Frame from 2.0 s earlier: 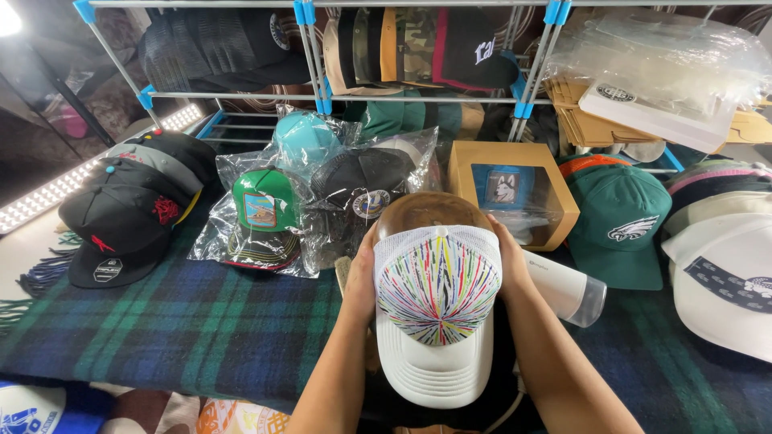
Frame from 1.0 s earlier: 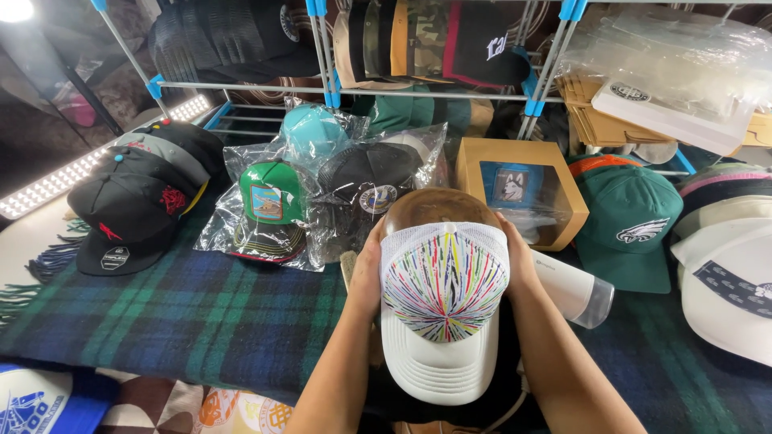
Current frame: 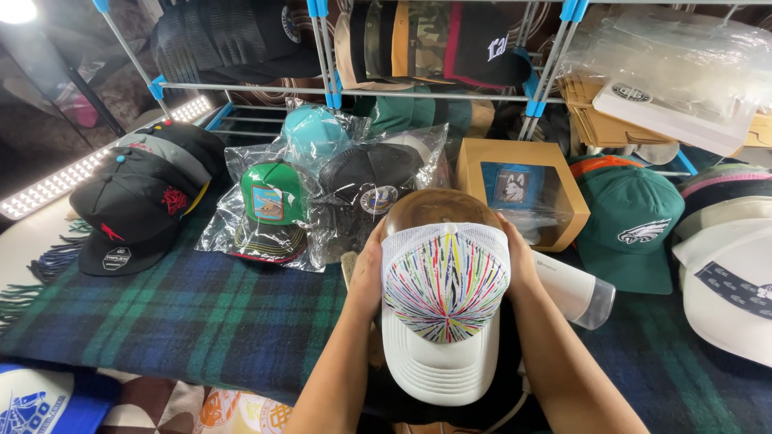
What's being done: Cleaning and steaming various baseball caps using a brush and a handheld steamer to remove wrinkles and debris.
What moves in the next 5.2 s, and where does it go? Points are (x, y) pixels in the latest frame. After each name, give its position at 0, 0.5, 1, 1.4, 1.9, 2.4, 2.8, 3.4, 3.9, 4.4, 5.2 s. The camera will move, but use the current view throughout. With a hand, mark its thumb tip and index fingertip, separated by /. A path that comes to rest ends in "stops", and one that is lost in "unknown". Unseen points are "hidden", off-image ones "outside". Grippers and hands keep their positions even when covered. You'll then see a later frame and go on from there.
white cap with multicolor streaks: (444, 305) (444, 305) (444, 305) (444, 306) (443, 306) (444, 305) (453, 325) (351, 418) (187, 378) (99, 345) (29, 433)
left hand: (375, 241)/(393, 215) (373, 241)/(394, 215) (375, 241)/(394, 215) (373, 242)/(393, 217) (372, 241)/(394, 216) (374, 241)/(394, 216) (371, 266)/(373, 257) (211, 384)/(255, 393) outside/(150, 410) (78, 429)/(76, 403) outside
right hand: (488, 241)/(495, 210) (486, 241)/(493, 211) (488, 240)/(493, 211) (489, 238)/(494, 210) (486, 240)/(493, 211) (491, 237)/(495, 211) (512, 221)/(498, 215) (442, 336)/(397, 336) (237, 345)/(230, 329) (153, 306)/(138, 305) (109, 371)/(90, 354)

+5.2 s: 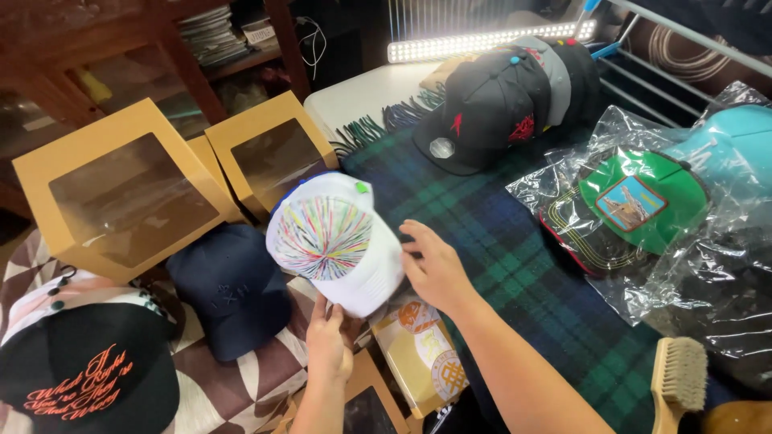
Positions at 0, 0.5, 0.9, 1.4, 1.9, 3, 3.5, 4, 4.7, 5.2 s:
white cap with multicolor streaks: (332, 245) (337, 242) (331, 245) (374, 147) (394, 138) stops
blue and white trucker cap: (316, 183) (316, 183) (288, 205) (341, 60) (342, 123) stops
navy baseball cap: (232, 287) (232, 287) (232, 287) (232, 287) (232, 287) (266, 312) outside outside outside outside
left hand: (338, 306)/(325, 286) (328, 282)/(310, 283) (315, 277)/(308, 271) (356, 194)/(341, 179) (370, 235)/(353, 223) (272, 397)/(270, 379) outside/(499, 433) outside outside (729, 416)/(721, 399)
right hand: (406, 256)/(401, 229) (389, 287)/(377, 263) (395, 270)/(385, 252) (455, 216)/(461, 191) (438, 224)/(438, 202) (419, 336)/(408, 317) outside/(579, 408) outside outside outside

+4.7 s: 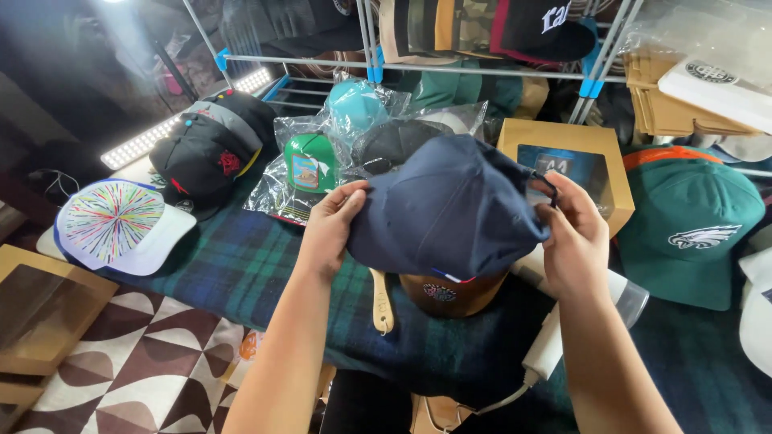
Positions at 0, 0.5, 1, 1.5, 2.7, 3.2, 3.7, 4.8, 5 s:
navy baseball cap: (449, 211) (448, 241) (456, 253) (454, 256) (456, 260) (471, 243) (465, 256) (485, 255) (502, 244)
left hand: (359, 194)/(363, 185) (364, 253)/(364, 247) (438, 366)/(443, 344) (385, 320)/(403, 294) (368, 263)/(368, 232) (394, 207)/(401, 193) (418, 177)/(438, 170) (391, 219)/(397, 196) (391, 274)/(385, 242)
right hand: (543, 210)/(553, 180) (547, 190)/(532, 184) (548, 165)/(526, 161) (505, 319)/(514, 269) (578, 279)/(564, 259) (525, 199)/(519, 173) (492, 177)/(479, 169) (537, 251)/(532, 223) (509, 280)/(521, 244)

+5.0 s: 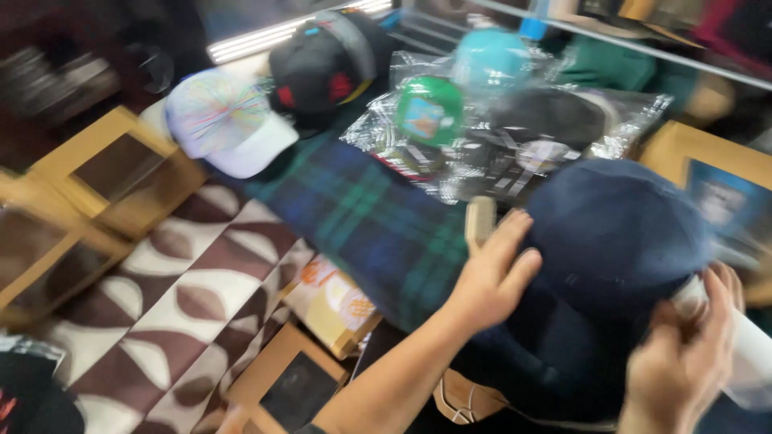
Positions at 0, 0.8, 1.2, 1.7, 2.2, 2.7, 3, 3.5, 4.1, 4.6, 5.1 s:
navy baseball cap: (609, 247) (609, 247) (609, 247) (609, 247) (609, 247) (609, 247) (609, 247) (609, 247) (609, 247) (584, 267) (580, 265)
small cardboard window box: (118, 171) (118, 171) (118, 171) (116, 165) (177, 227) (184, 241) (193, 230) (306, 178) (315, 185) stops
wooden cleaning brush: (480, 225) (480, 225) (480, 225) (480, 225) (480, 225) (480, 225) (480, 225) (480, 225) (451, 291) (656, 215) (717, 158)
left hand: (534, 257)/(530, 220) (127, 254)/(113, 249) (125, 232)/(94, 227) (128, 226)/(102, 235) (191, 314)/(150, 298) (195, 335)/(163, 312) (202, 357)/(154, 337) (291, 291)/(262, 252) (403, 337)/(405, 308) (596, 231)/(609, 193) (650, 229)/(646, 189)
right hand: (666, 306)/(704, 272) (227, 206)/(210, 194) (184, 191)/(185, 164) (153, 172)/(177, 144) (232, 238)/(248, 201) (252, 252)/(264, 221) (292, 289)/(295, 248) (426, 268)/(440, 228) (479, 351)/(466, 292) (739, 280)/(700, 238) (760, 190)/(739, 177)

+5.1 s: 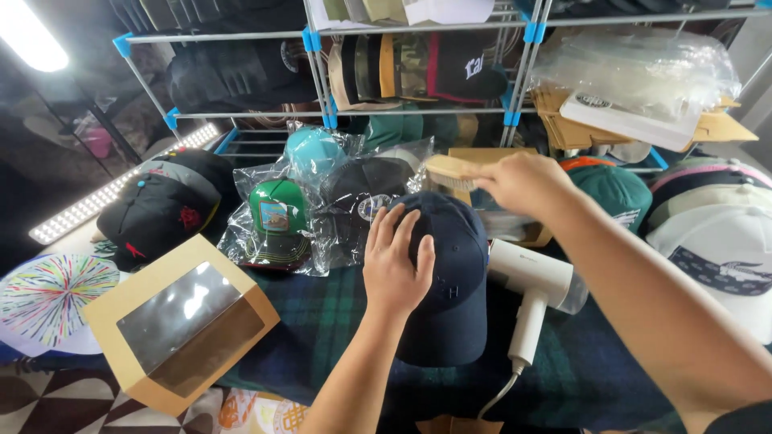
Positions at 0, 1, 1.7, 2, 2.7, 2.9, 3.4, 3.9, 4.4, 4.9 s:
wooden cleaning brush: (458, 171) (511, 289) (504, 234) (440, 189) (436, 222) (463, 203) (459, 327) (504, 248) (480, 243) (401, 261)
left hand: (428, 237)/(416, 212) (426, 236)/(419, 209) (437, 196)/(426, 192) (432, 192)/(419, 181) (388, 200)/(409, 192) (386, 214)/(407, 198) (389, 216)/(409, 197) (394, 274)/(371, 247) (417, 311)/(413, 289) (395, 304)/(379, 267)
right hand: (477, 184)/(469, 180) (527, 340)/(524, 303) (525, 259)/(518, 242) (466, 199)/(460, 195) (477, 241)/(458, 220) (502, 236)/(490, 220) (505, 337)/(485, 332) (517, 285)/(518, 257) (486, 305)/(491, 263) (468, 266)/(443, 247)

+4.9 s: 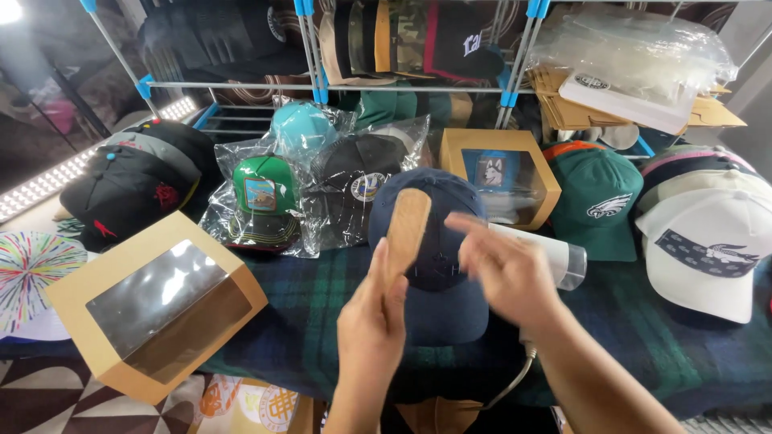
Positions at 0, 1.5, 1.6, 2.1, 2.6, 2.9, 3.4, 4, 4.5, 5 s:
wooden cleaning brush: (405, 239) (380, 161) (384, 174) (391, 175) (385, 169) (397, 198) (355, 225) (365, 229) (390, 302) (369, 219)
left hand: (399, 283)/(382, 245) (357, 179)/(360, 162) (364, 193)/(367, 177) (377, 204)/(381, 172) (369, 197)/(372, 172) (387, 237)/(389, 215) (349, 266)/(343, 234) (365, 265)/(350, 239) (396, 350)/(370, 315) (372, 257)/(358, 226)
right hand: (477, 244)/(451, 224) (450, 179)/(458, 148) (448, 178)/(455, 149) (452, 179)/(452, 158) (455, 172)/(457, 155) (457, 174)/(454, 154) (458, 174)/(448, 158) (458, 174)/(444, 163) stops

